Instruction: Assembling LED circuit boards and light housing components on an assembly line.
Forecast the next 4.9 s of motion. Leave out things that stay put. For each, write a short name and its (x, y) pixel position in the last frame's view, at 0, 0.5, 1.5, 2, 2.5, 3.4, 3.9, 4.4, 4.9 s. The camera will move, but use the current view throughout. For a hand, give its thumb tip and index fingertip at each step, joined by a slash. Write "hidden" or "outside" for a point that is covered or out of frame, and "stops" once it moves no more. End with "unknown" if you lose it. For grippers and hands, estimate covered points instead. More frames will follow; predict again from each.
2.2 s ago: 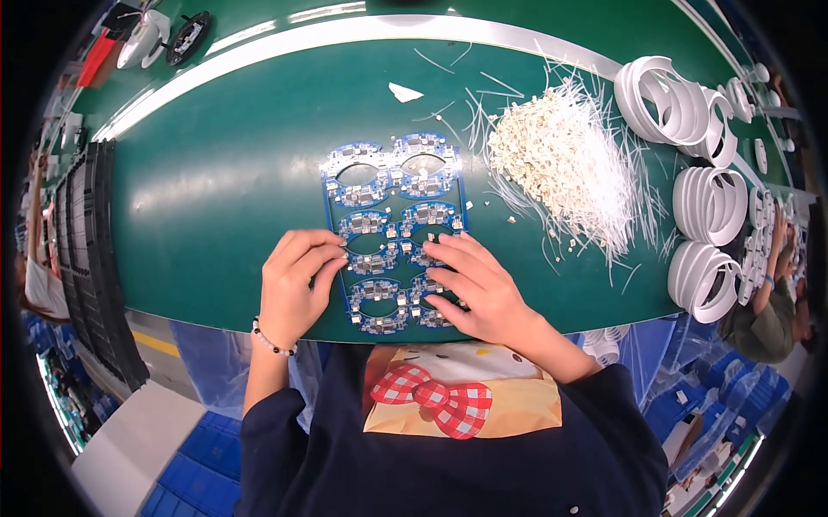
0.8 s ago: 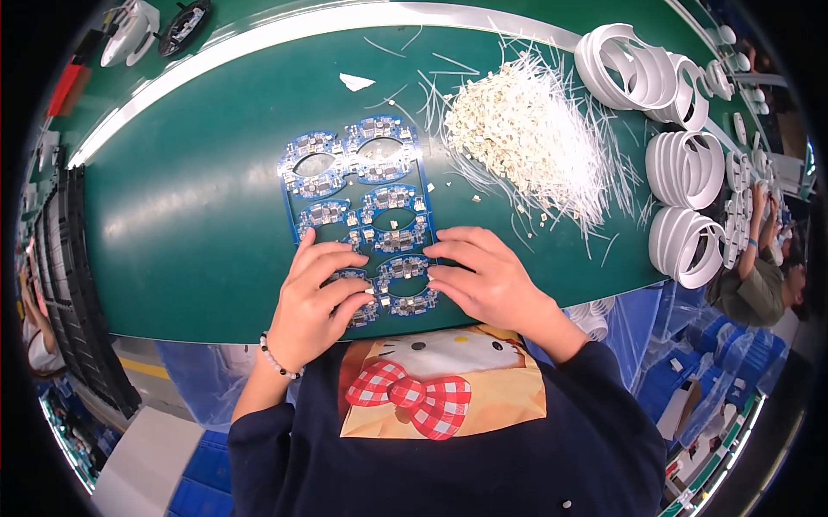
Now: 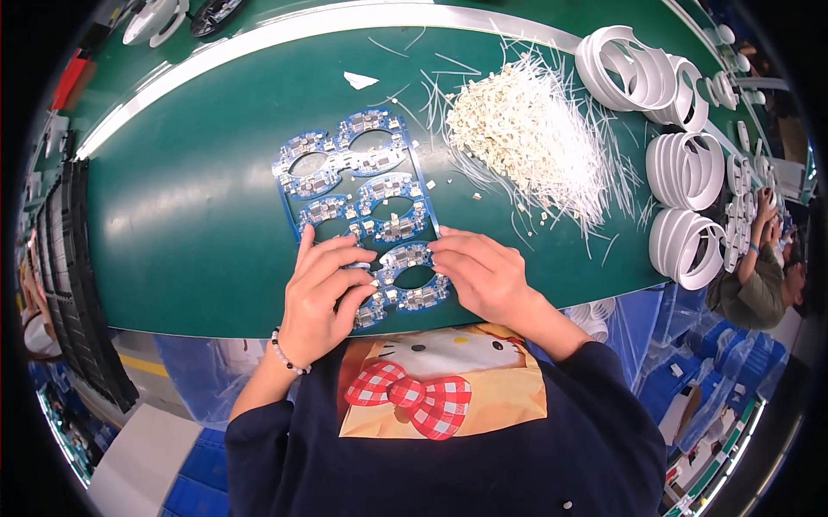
blue circuit board panel: (357, 217) (356, 207) (366, 207) (370, 211) (368, 210) (375, 211) (383, 217) stops
left hand: (366, 286)/(363, 284) (366, 280)/(363, 276) (381, 282)/(382, 277) (363, 269)/(366, 265) (375, 294)/(380, 287) (358, 301)/(358, 292) (347, 282)/(348, 272) (348, 283)/(345, 274) (342, 303)/(337, 296)
right hand: (441, 265)/(441, 258) (438, 259)/(439, 250) (417, 277)/(408, 264) (449, 241)/(446, 236) (433, 287)/(434, 282) (414, 302)/(417, 295) (426, 289)/(431, 283) (414, 302)/(409, 246) (416, 300)/(414, 245)

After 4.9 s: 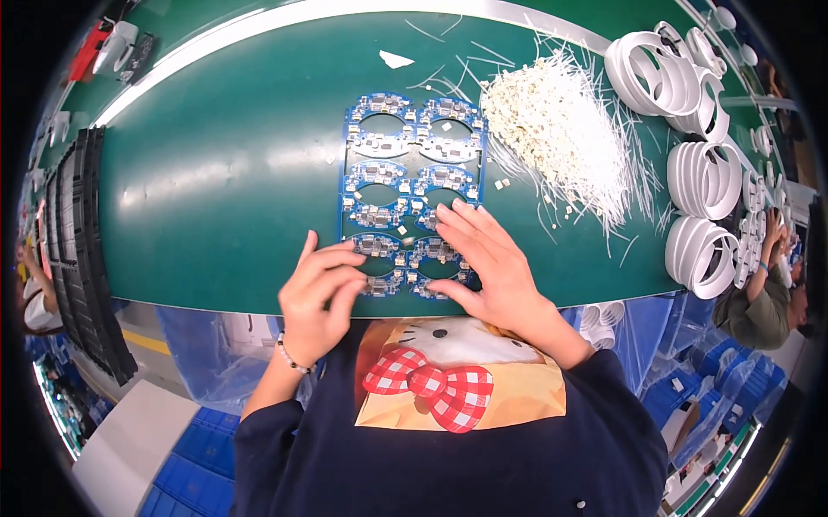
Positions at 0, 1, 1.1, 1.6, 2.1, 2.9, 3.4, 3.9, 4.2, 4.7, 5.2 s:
black round housing with circuit board: outside outside outside outside (567, 1) outside outside (442, 23) (434, 9) (431, 11) (430, 27)
white plastic ring: (646, 74) (646, 74) (646, 74) (646, 74) (646, 74) (509, 96) (430, 151) (471, 10) outside (451, 7) (430, 34)
left hand: (360, 282)/(356, 274) (346, 263)/(348, 254) (345, 260)/(346, 254) (367, 156)/(381, 139) outside outside outside outside outside outside outside
right hand: (436, 283)/(439, 227) (435, 282)/(439, 226) (434, 283)/(438, 226) (486, 254)/(499, 233) (628, 217)/(644, 208) (524, 186)/(565, 163) (422, 231)/(443, 113) (428, 76)/outside (412, 86)/outside (415, 110)/outside (410, 133)/outside

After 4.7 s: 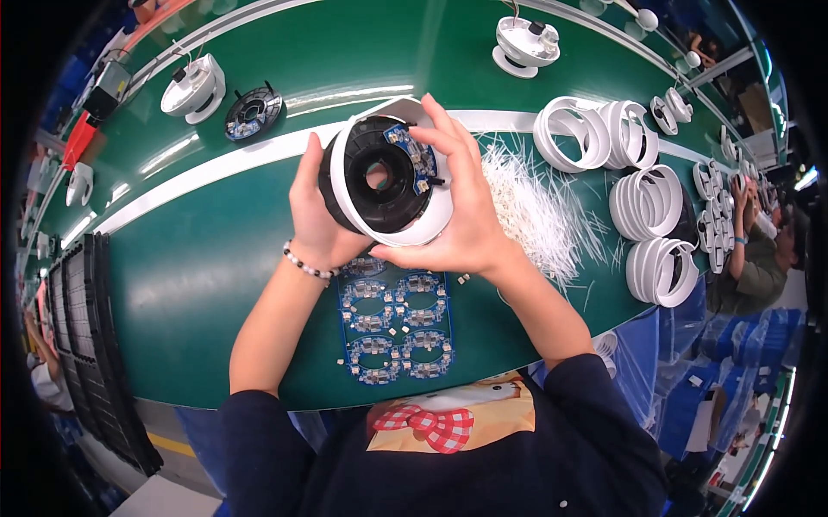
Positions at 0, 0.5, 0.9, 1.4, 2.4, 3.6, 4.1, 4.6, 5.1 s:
black round housing with circuit board: (379, 174) (379, 186) (394, 185) (446, 172) (522, 145) (577, 56) stops
white plastic ring: (392, 171) (381, 189) (392, 185) (445, 176) (526, 148) (578, 57) stops
black round housing with circuit board: (254, 114) (254, 114) (254, 114) (254, 114) (254, 114) (394, 89) (381, 87) (381, 116) (428, 172)
white plastic ring: (571, 134) (571, 134) (571, 134) (571, 134) (571, 134) (550, 159) (423, 293) (451, 235) (443, 168)
left hand: (307, 135)/(375, 125) (316, 139)/(390, 131) (323, 165)/(387, 147) (364, 175)/(411, 145) (437, 111)/(468, 124) (382, 80)/(374, 54) (365, 86)/(359, 76) (362, 129)/(353, 109) (353, 127)/(432, 132)
right hand: (383, 246)/(420, 120) (383, 261)/(396, 145) (376, 260)/(418, 144) (376, 243)/(472, 147) (470, 191)/(482, 156) (546, 221)/(550, 218) (436, 358)/(424, 318) (437, 302)/(481, 175) (411, 236)/(499, 117)

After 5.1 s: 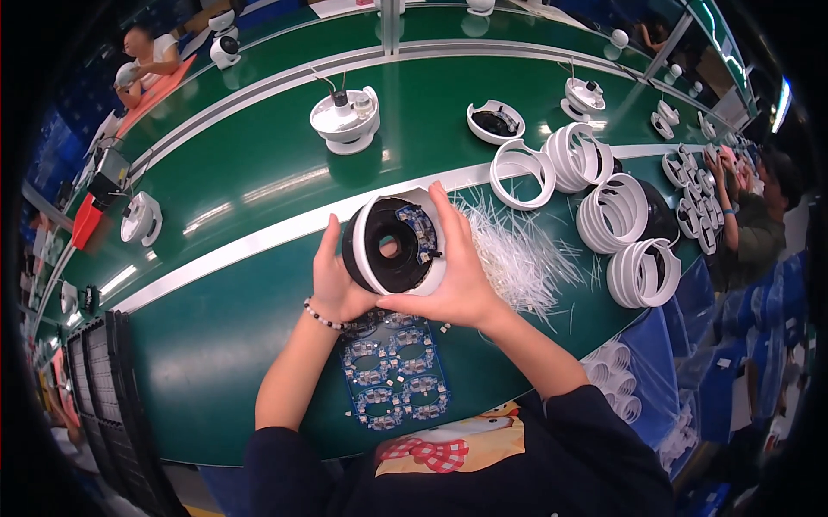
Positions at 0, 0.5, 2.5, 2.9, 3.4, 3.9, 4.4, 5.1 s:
blue circuit board panel: (392, 366) (392, 366) (384, 343) (319, 320) (263, 327) (254, 326) (267, 398) (314, 354)
black round housing with circuit board: (389, 246) (391, 248) (378, 177) stops
white plastic ring: (400, 240) (399, 249) (494, 126) stops
left hand: (329, 216)/(394, 208) (332, 212)/(397, 202) (344, 361)/(336, 353) (281, 340)/(256, 309) (237, 325)/(225, 302) (221, 321)/(212, 301) (233, 417)/(223, 405) (264, 384)/(249, 360)
right hand: (389, 299)/(442, 185) (386, 305)/(429, 184) (444, 385)/(439, 351) (451, 372)/(444, 353) (450, 373)/(445, 354) (451, 373)/(446, 356) (449, 384)/(440, 366) (482, 392)/(469, 370)

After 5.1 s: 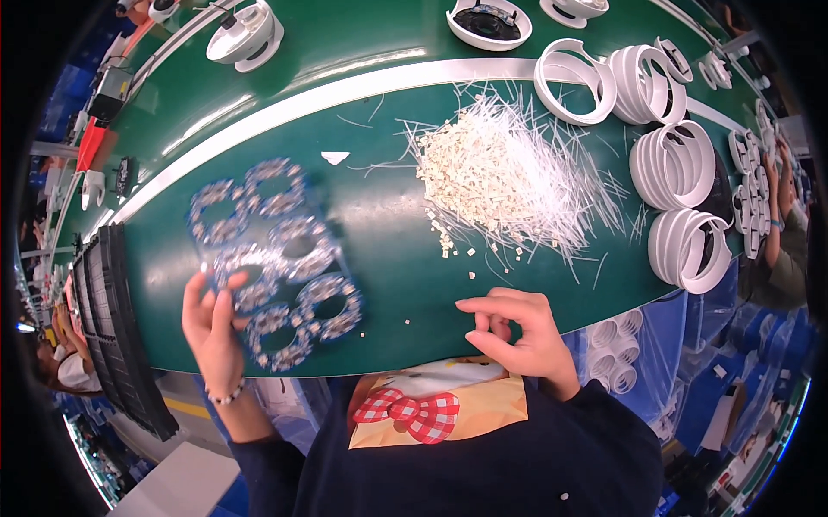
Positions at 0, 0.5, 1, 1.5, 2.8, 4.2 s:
blue circuit board panel: (274, 265) (369, 272) (250, 213) (375, 137) (436, 74) (357, 69)
left hand: (227, 295)/(215, 267) (330, 311)/(313, 289) (202, 219)/(202, 204) (324, 112)/(330, 92) (415, 32)/(435, 23) (248, 88)/(254, 47)
right hand: (470, 338)/(459, 308) (509, 300)/(501, 264) (541, 293)/(539, 260) (545, 309)/(548, 279) unknown

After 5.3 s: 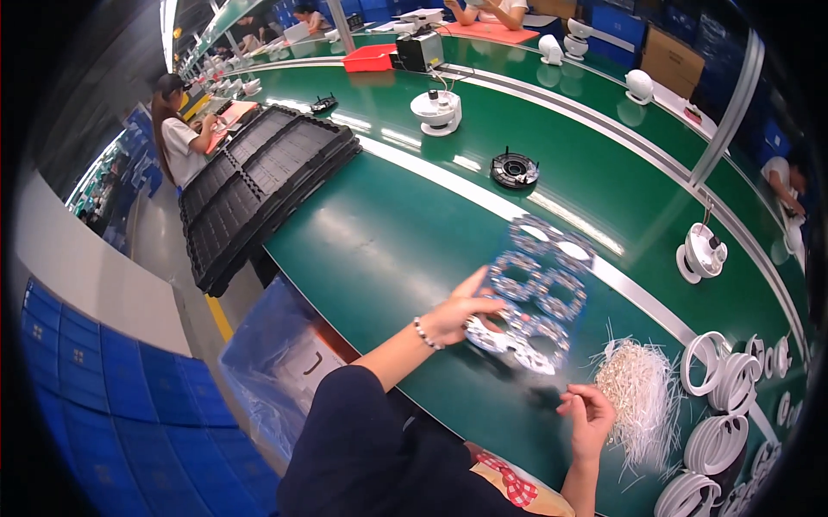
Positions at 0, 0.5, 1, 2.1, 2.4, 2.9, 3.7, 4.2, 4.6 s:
blue circuit board panel: (533, 295) (364, 229) (353, 195) stops
black round housing with circuit board: (515, 169) (515, 169) (515, 169) (586, 225) (517, 259) (506, 241) (501, 239) (481, 234) (491, 258)
white plastic ring: (704, 363) (704, 363) (704, 363) (702, 355) (712, 366) (638, 333) (534, 363) (555, 338) (557, 369)
left hand: (504, 301)/(503, 262) (345, 242)/(341, 220) (318, 192)/(318, 186) (530, 217)/(521, 207) (522, 252)/(516, 243) (526, 247)/(517, 232) (519, 247)/(509, 234) (524, 242)/(517, 228) (535, 251)/(523, 234)
right hand: (570, 396)/(569, 388) (518, 420)/(519, 410) (526, 419)/(528, 410) (678, 353)/(687, 359) (690, 354)/(695, 363) (627, 370)/(630, 371) (514, 402)/(555, 330) (531, 377)/(592, 306) (530, 396)/(586, 332)

